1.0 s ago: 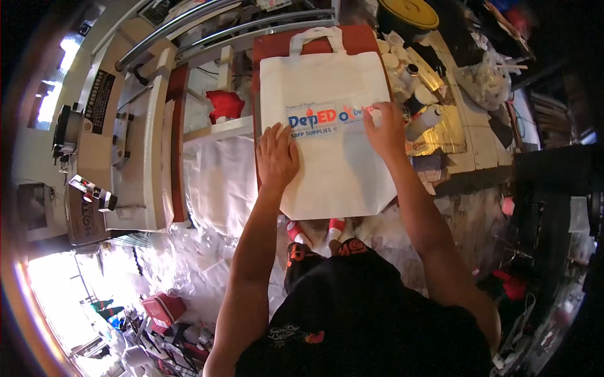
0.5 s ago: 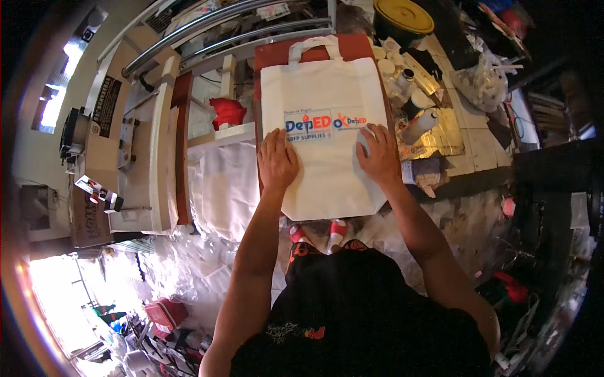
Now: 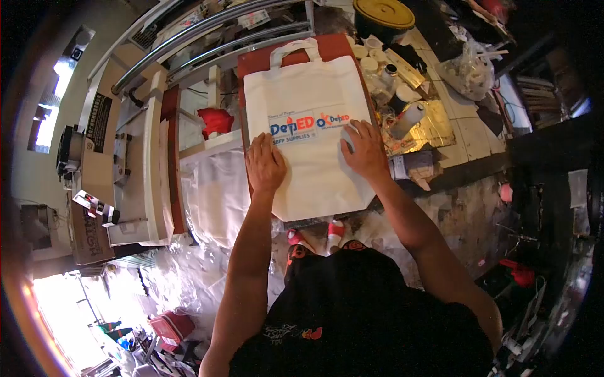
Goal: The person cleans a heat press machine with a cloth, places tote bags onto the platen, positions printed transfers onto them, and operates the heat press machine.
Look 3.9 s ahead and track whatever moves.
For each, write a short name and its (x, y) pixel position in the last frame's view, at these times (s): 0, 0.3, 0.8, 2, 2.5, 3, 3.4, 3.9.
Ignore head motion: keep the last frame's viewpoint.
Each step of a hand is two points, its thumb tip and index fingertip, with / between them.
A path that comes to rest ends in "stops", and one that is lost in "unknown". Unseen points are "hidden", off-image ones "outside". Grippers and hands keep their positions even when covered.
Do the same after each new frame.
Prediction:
heat press head with control panel: (121, 158) (121, 158) (121, 158) (175, 157) (266, 141) (302, 142) (271, 161) (217, 230)
left hand: (275, 148)/(268, 135) (272, 149)/(261, 134) (159, 217)/(151, 211) (173, 202)/(167, 210) (290, 186)/(274, 190) (272, 247)/(264, 232) (250, 323)/(248, 321) (268, 353)/(272, 352)
right hand: (346, 142)/(350, 127) (346, 142)/(349, 127) (348, 141)/(353, 123) (357, 146)/(369, 128) (382, 129)/(395, 114) (330, 200)/(326, 180) (314, 196)/(320, 184) (214, 244)/(211, 238)

